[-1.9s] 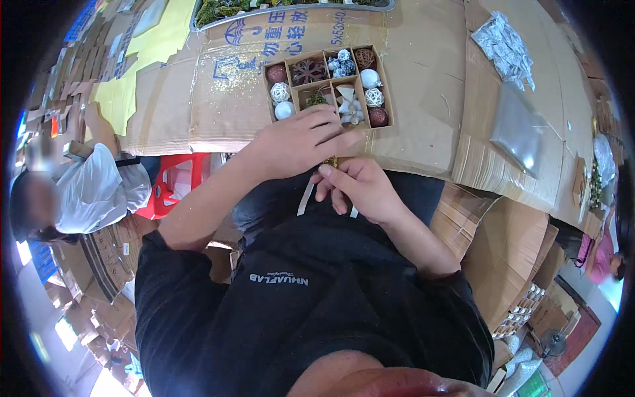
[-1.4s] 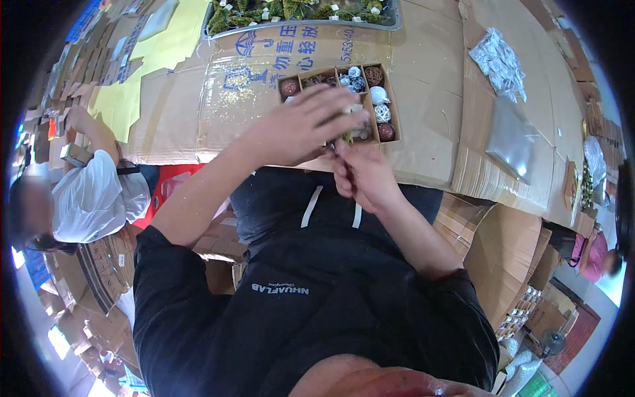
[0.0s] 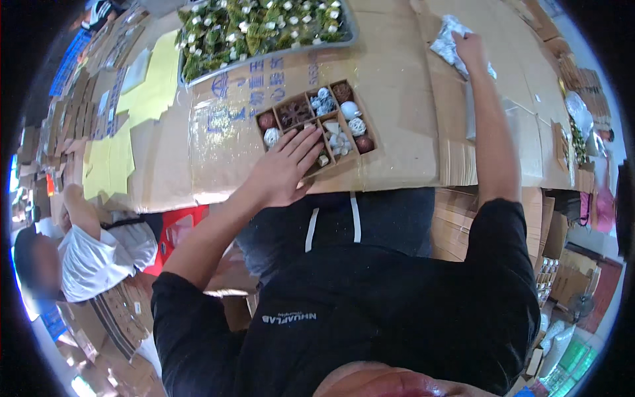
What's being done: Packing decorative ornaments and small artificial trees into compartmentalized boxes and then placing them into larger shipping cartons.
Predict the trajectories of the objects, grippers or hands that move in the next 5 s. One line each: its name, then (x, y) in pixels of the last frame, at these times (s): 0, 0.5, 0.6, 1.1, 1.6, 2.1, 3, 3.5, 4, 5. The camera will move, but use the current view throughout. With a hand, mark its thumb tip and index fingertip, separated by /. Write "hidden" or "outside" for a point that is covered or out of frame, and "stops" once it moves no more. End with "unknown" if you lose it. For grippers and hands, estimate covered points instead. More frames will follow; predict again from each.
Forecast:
compartment box of ornaments: (315, 132) (315, 132) (315, 132) (315, 132) (315, 132) (315, 132) (315, 132) (307, 130) (305, 138) (298, 140)
small artificial tree: (320, 158) (320, 158) (320, 158) (320, 158) (320, 158) (320, 158) (320, 158) (311, 150) (303, 157) (294, 160)
small white desiccant packet: (457, 38) (323, 136) (320, 136) hidden hidden hidden hidden hidden hidden hidden
clear plastic lid: (508, 131) (508, 131) (508, 131) (508, 131) (495, 122) (497, 115) (307, 116) (308, 128) (306, 136) (299, 139)
left hand: (307, 183)/(318, 143) (310, 180)/(316, 142) (309, 181)/(315, 142) (303, 181)/(309, 146) (305, 179)/(315, 144) (310, 186)/(315, 149) (255, 118)/(238, 114) (254, 125)/(234, 123) (256, 138)/(245, 141) (249, 151)/(249, 167)
right hand: (446, 33)/(454, 40) (324, 142)/(333, 140) (321, 142)/(328, 139) (354, 128)/(356, 118) (479, 113)/(474, 118) (519, 122)/(514, 120) (369, 88)/(368, 90) (364, 127)/(369, 122) (355, 147)/(364, 146) (348, 156)/(355, 147)

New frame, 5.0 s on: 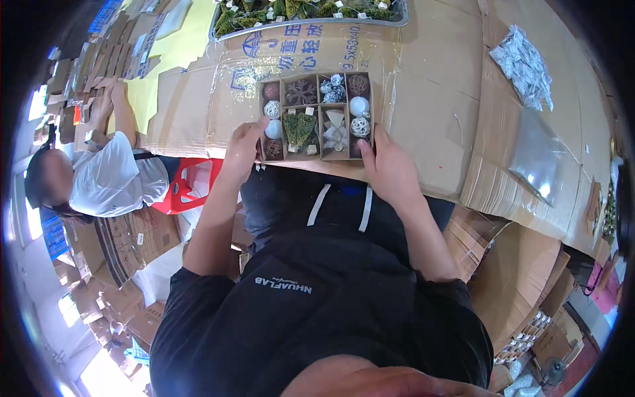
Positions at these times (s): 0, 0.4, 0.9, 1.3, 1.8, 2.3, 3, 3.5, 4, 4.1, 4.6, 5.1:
compartment box of ornaments: (316, 116) (315, 113) (316, 109) (314, 116) (267, 91) (162, 48) (162, 48) hidden hidden hidden hidden hidden
small artificial tree: (306, 136) (303, 131) (301, 127) (297, 134) (249, 112) hidden hidden hidden hidden hidden hidden hidden
clear plastic lid: (316, 115) (315, 112) (316, 107) (314, 114) (267, 89) (160, 46) (160, 46) hidden hidden hidden hidden hidden
left hand: (266, 117)/(264, 132) (260, 107)/(257, 119) (268, 88)/(260, 89) (262, 92)/(265, 104) (206, 92)/(226, 93) (219, 85)/(224, 86) (252, 120)/(251, 119) (380, 124)/(379, 118) (540, 238)/(545, 237) (544, 240)/(551, 233) (546, 239)/(562, 234) unknown
right hand: (365, 144)/(377, 136) (364, 139)/(373, 130) (363, 134)/(375, 127) (361, 123)/(366, 130) (372, 132)/(367, 146) (462, 130)/(463, 126) (538, 183)/(540, 184) (467, 253)/(454, 258) (465, 247)/(451, 251) (461, 242)/(447, 242) (450, 248)/(448, 250) (438, 241)/(436, 242)

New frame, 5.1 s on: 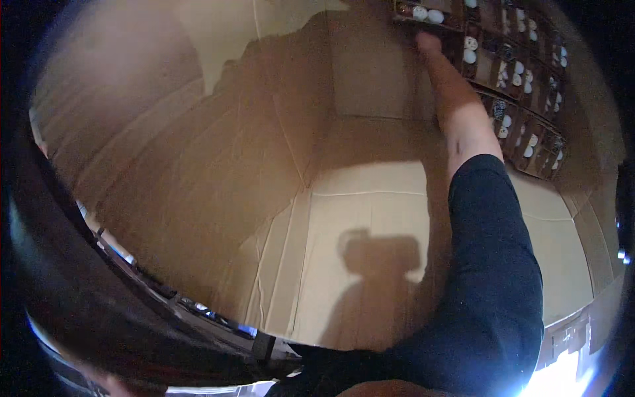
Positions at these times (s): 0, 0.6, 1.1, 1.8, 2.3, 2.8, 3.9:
stack of ornament boxes: (429, 10) (433, 18) (412, 28) (436, 7) (459, 2) (458, 16) outside
right hand: (407, 41)/(410, 40) (401, 32)/(404, 29) (391, 47)/(396, 38) (410, 32)/(414, 27) (423, 45)/(423, 38) (401, 55)/(398, 48) (334, 370)/(322, 352)

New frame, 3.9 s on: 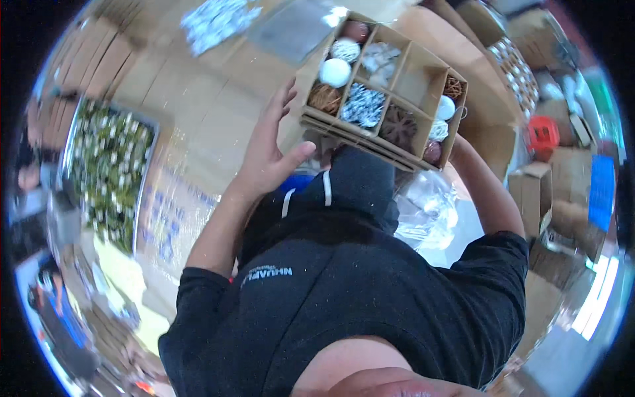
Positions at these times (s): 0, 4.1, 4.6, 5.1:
left hand: (312, 145)/(286, 84) outside (433, 1)/outside outside
right hand: (411, 110)/(397, 112) (385, 165)/(386, 162) (378, 160)/(379, 159) (379, 166)/(382, 160)

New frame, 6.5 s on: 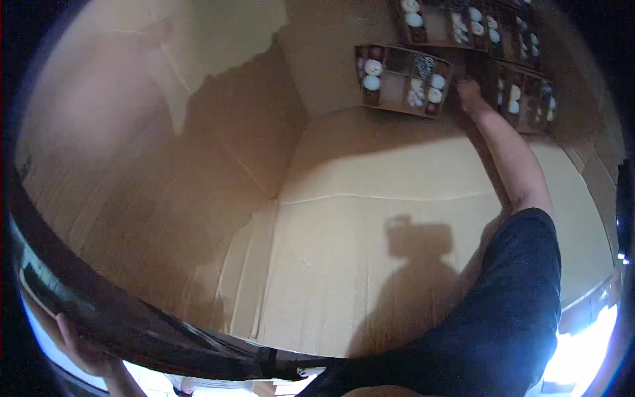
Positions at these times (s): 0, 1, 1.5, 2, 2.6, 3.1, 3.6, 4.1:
stack of ornament boxes: (403, 81) (311, 89) (302, 95) (320, 89) (316, 67) outside (236, 395) (257, 389)
right hand: (458, 83)/(459, 78) (351, 69)/(353, 63) (335, 78)/(331, 72) (347, 71)/(348, 70) (276, 51)/(281, 45) (170, 311)/(183, 263) (161, 323)/(167, 314) (206, 351)/(211, 347)

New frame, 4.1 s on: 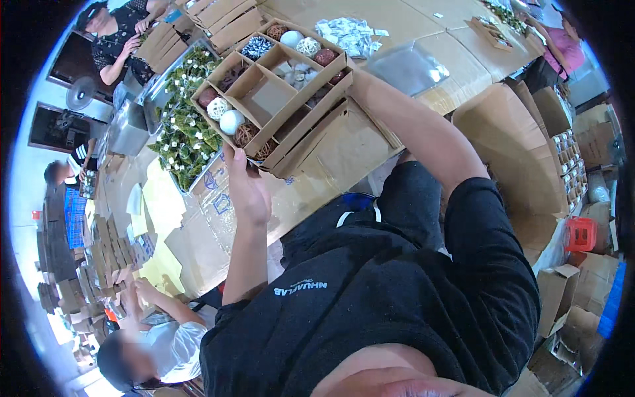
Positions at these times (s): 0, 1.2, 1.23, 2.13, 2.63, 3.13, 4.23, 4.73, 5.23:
stack of ornament boxes: (275, 92) (286, 113) (287, 113) (277, 108) stops
small white desiccant packet: hidden hidden hidden (332, 32) (266, 66) (295, 89) (288, 122) stops
small white desiccant packet: hidden hidden hidden hidden (255, 64) (253, 111) hidden hidden hidden
left hand: (226, 151)/(236, 128) (206, 167)/(211, 144) (209, 166)/(217, 145) (205, 197)/(205, 186) (254, 92)/(247, 66) (252, 119)/(242, 117) (186, 181)/(181, 180) (186, 161)/(182, 156) (213, 175)/(216, 184)
right hand: (318, 54)/(307, 61) (381, 64)/(349, 74) (374, 69)/(345, 83) (326, 38)/(331, 35) (268, 57)/(257, 58) (288, 74)/(307, 72) (349, 46)/(348, 38) (384, 38)/(382, 30) (347, 5)/(344, 4)

